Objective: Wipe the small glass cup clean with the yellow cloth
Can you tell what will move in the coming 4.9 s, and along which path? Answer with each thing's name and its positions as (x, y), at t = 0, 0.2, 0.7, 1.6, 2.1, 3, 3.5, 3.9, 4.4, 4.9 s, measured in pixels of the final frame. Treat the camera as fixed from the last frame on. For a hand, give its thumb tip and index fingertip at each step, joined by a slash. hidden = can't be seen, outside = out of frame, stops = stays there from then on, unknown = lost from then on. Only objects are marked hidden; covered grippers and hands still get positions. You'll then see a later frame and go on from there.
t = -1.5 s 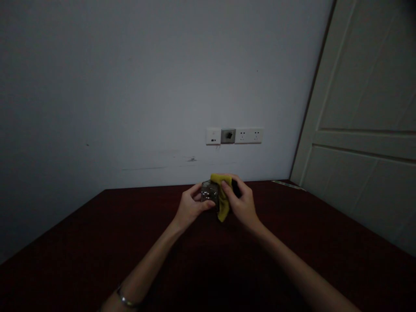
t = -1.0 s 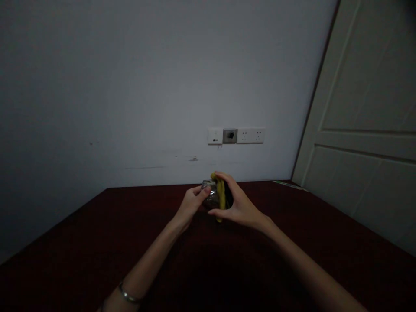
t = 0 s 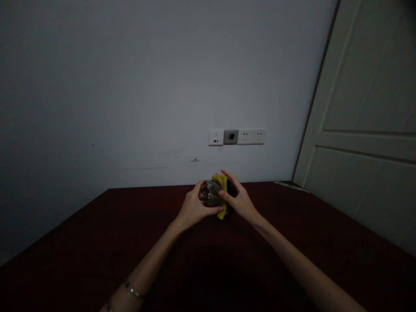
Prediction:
yellow cloth with black trim: (223, 191) (223, 189) (223, 187) (216, 194) (223, 193) (226, 199) (227, 196) (234, 191) (225, 194) (224, 198)
left hand: (222, 210)/(210, 183) (222, 206)/(209, 181) (223, 208)/(212, 178) (223, 210)/(218, 184) (223, 207)/(215, 184) (223, 208)/(214, 185) (226, 216)/(218, 186) (222, 216)/(218, 189) (215, 195)/(220, 194) (214, 190)/(220, 198)
right hand: (218, 194)/(220, 172) (217, 193)/(221, 171) (220, 192)/(216, 178) (213, 210)/(207, 197) (219, 198)/(214, 188) (221, 187)/(215, 183) (222, 190)/(217, 183) (232, 178)/(230, 175) (216, 220)/(217, 175) (215, 214)/(213, 183)

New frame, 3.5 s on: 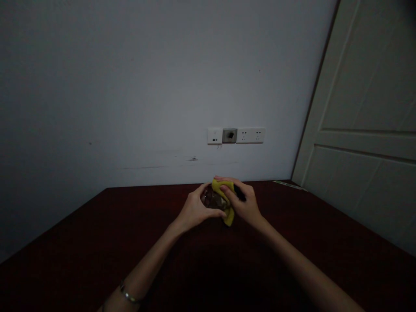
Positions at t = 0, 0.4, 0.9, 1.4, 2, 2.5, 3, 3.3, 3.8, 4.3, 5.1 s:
small clear glass cup: (214, 198) (215, 197) (212, 195) (211, 196) (216, 191) (211, 191) (214, 195) (213, 197) (209, 198) (205, 194) (217, 194)
yellow cloth with black trim: (227, 195) (234, 190) (225, 193) (223, 198) (227, 209) (225, 202) (225, 190) (223, 190) (220, 193) (220, 191) (230, 192)
left hand: (225, 216)/(218, 185) (222, 215)/(218, 189) (215, 194)/(219, 194) (214, 189)/(220, 198) (222, 209)/(213, 181) (221, 207)/(213, 182) (224, 214)/(214, 184) (223, 212)/(214, 184) (223, 214)/(217, 187) (223, 210)/(218, 188) (223, 210)/(216, 187)
right hand: (222, 189)/(217, 183) (232, 177)/(230, 174) (216, 220)/(217, 174) (214, 214)/(213, 182) (215, 197)/(217, 182) (220, 185)/(220, 171) (221, 187)/(216, 177) (221, 194)/(215, 184) (219, 200)/(213, 190) (217, 208)/(209, 194) (229, 179)/(222, 180)

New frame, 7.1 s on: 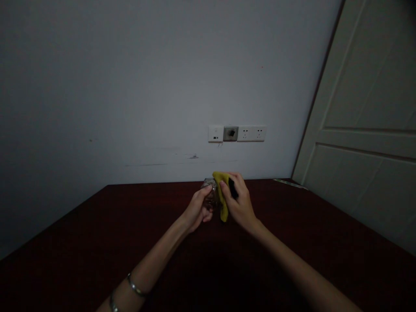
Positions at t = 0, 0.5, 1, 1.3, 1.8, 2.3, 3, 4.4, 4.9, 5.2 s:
small clear glass cup: (211, 193) (204, 190) (198, 188) (202, 197) (205, 199) (204, 190) (210, 204) (205, 193) stops
yellow cloth with black trim: (224, 192) (212, 191) (215, 190) (225, 183) (214, 182) (217, 198) (210, 192) (205, 208) (200, 203) (200, 202)
left hand: (212, 187)/(215, 194) (199, 179)/(215, 194) (190, 178)/(205, 193) (194, 180)/(216, 201) (196, 180)/(213, 205) (195, 180)/(207, 189) (203, 186)/(216, 208) (194, 185)/(207, 192) (189, 183)/(205, 188) (191, 181)/(204, 187)
right hand: (223, 184)/(219, 178) (209, 210)/(199, 194) (216, 206)/(205, 195) (229, 184)/(218, 173) (216, 199)/(202, 191) (217, 220)/(197, 202) (211, 209)/(204, 192) (218, 213)/(199, 199) (212, 207)/(196, 194) (212, 207)/(196, 193)

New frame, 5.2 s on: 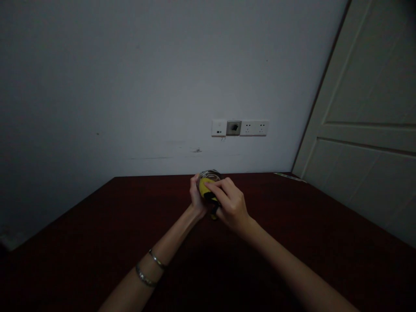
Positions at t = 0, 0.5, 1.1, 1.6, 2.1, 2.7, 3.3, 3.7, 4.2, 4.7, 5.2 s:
small clear glass cup: (209, 183) (211, 186) (211, 187) (211, 184) (212, 182) (213, 188) (223, 196) (212, 188) (213, 188) (212, 190) (211, 192)
yellow cloth with black trim: (207, 191) (217, 181) (223, 175) (217, 183) (222, 194) (228, 198) (232, 187) (228, 195) (241, 182) (224, 190) (227, 186)
left hand: (198, 173)/(210, 178) (205, 174)/(217, 186) (202, 175)/(218, 187) (206, 176)/(218, 186) (203, 175)/(216, 182) (205, 178)/(217, 192) (218, 178)/(225, 197) (202, 180)/(219, 188) (203, 178)/(224, 186) unknown
right hand: (218, 195)/(204, 183) (226, 188)/(211, 171) (231, 181)/(216, 165) (218, 191)/(206, 178) (218, 209)/(208, 203) (231, 214)/(218, 206) (237, 190)/(228, 177) (229, 194)/(223, 179) (240, 177)/(236, 165) (217, 207)/(202, 196) (223, 200)/(210, 183)

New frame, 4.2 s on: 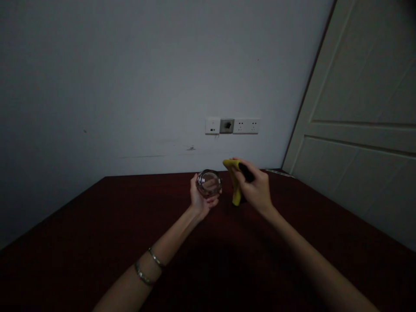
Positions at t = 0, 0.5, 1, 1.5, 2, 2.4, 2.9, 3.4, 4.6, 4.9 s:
small clear glass cup: (209, 184) (208, 186) (207, 188) (207, 183) (190, 176) (194, 178) (193, 178) (198, 177) (205, 179) (204, 174)
yellow cloth with black trim: (236, 177) (220, 185) (223, 181) (222, 182) (213, 196) (214, 204) (208, 219) (215, 223) (215, 223) (209, 223)
right hand: (235, 172)/(231, 161) (213, 202)/(198, 191) (218, 195)/(206, 178) (222, 193)/(210, 177) (214, 209)/(201, 199) (210, 215)/(199, 208) (208, 229)/(195, 221) (207, 208)/(202, 198) (213, 198)/(208, 188) (214, 240)/(197, 225)

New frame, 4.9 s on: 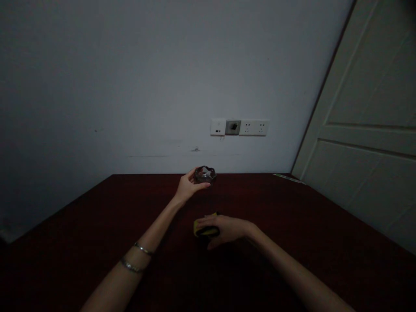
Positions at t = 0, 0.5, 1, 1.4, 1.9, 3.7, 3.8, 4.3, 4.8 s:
small clear glass cup: (205, 175) (210, 180) (214, 188) (217, 190) (215, 184) (212, 178) (211, 179) (217, 183) (213, 180)
yellow cloth with black trim: (207, 229) (229, 196) (227, 191) (226, 188) (225, 183) (224, 179) (223, 179) (228, 182) (224, 181)
left hand: (209, 185)/(203, 169) (212, 194)/(211, 173) (218, 198)/(216, 181) (222, 198)/(218, 184) (221, 194)/(209, 172) (219, 187)/(204, 169) (220, 188)/(203, 169) (221, 192)/(214, 174) (220, 192)/(209, 170)
right hand: (212, 249)/(195, 230) (226, 185)/(223, 188) unknown

